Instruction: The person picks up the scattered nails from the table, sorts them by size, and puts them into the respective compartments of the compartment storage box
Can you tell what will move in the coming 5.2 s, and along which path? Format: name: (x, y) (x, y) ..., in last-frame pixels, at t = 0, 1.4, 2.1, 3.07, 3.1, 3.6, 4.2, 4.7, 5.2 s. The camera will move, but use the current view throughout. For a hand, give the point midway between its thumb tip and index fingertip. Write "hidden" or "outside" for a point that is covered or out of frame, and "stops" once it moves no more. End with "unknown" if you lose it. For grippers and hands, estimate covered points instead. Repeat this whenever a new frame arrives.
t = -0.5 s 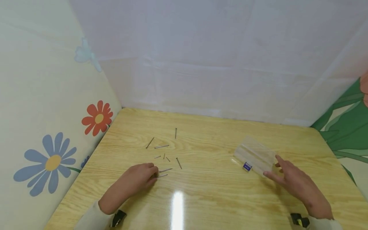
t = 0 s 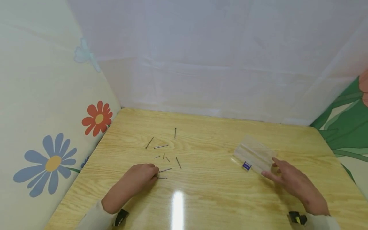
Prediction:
clear plastic compartment box with blue latch: (254, 156) (252, 156) (247, 156) stops
long dark nail: (162, 178) (188, 173) (212, 161) (237, 151) stops
left hand: (149, 177) (172, 173) (201, 161) (224, 151) (225, 150) (226, 151) (215, 155) (196, 160) (174, 163)
right hand: (262, 165) (256, 166) (250, 167) stops

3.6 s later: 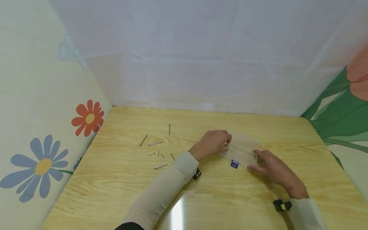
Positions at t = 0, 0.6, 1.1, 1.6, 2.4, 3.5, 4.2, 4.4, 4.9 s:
long dark nail: (160, 167) (160, 167) (160, 167) (160, 167) (160, 167) (161, 168) (169, 166) (174, 165) (191, 161)
left hand: (221, 145) (210, 149) (191, 156) (170, 159) (147, 168) (146, 169) (154, 168) (160, 167) (176, 161)

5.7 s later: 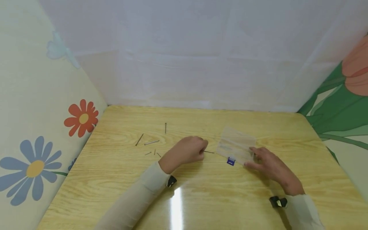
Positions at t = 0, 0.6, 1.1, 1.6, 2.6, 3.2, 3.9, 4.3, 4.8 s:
long dark nail: (209, 152) (218, 146) (224, 143) (230, 142) (226, 144) stops
left hand: (193, 151) (205, 145) (213, 143) (220, 141) (206, 145) (193, 151) (170, 152) (166, 155) (161, 156)

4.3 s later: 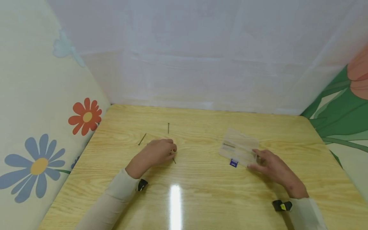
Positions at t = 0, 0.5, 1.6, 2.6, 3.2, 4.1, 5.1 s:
long dark nail: (174, 160) (172, 159) (176, 157) (203, 153) (216, 149) (233, 144) (230, 143)
left hand: (168, 155) (163, 156) (163, 156) (189, 153) (201, 149) (219, 144) (211, 146)

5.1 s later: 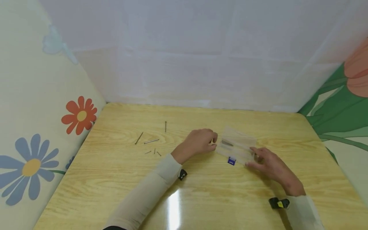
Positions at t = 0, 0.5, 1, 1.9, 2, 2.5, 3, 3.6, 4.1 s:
long dark nail: (151, 141) (151, 141) (151, 141) (151, 141) (151, 141) (152, 141) (152, 142) (154, 142) (170, 142)
left hand: (209, 144) (193, 148) (172, 144) (139, 144) (139, 144) (138, 145) (136, 147) (140, 147) (155, 147)

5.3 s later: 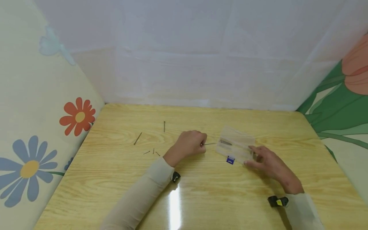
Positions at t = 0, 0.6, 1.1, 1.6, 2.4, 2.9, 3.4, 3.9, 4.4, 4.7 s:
long dark nail: (209, 144) (223, 145) (225, 148) (225, 152) stops
left hand: (192, 146) (206, 146) (212, 147) (207, 147) (183, 148) (163, 146) (143, 142) (131, 141) (129, 144) (128, 145)

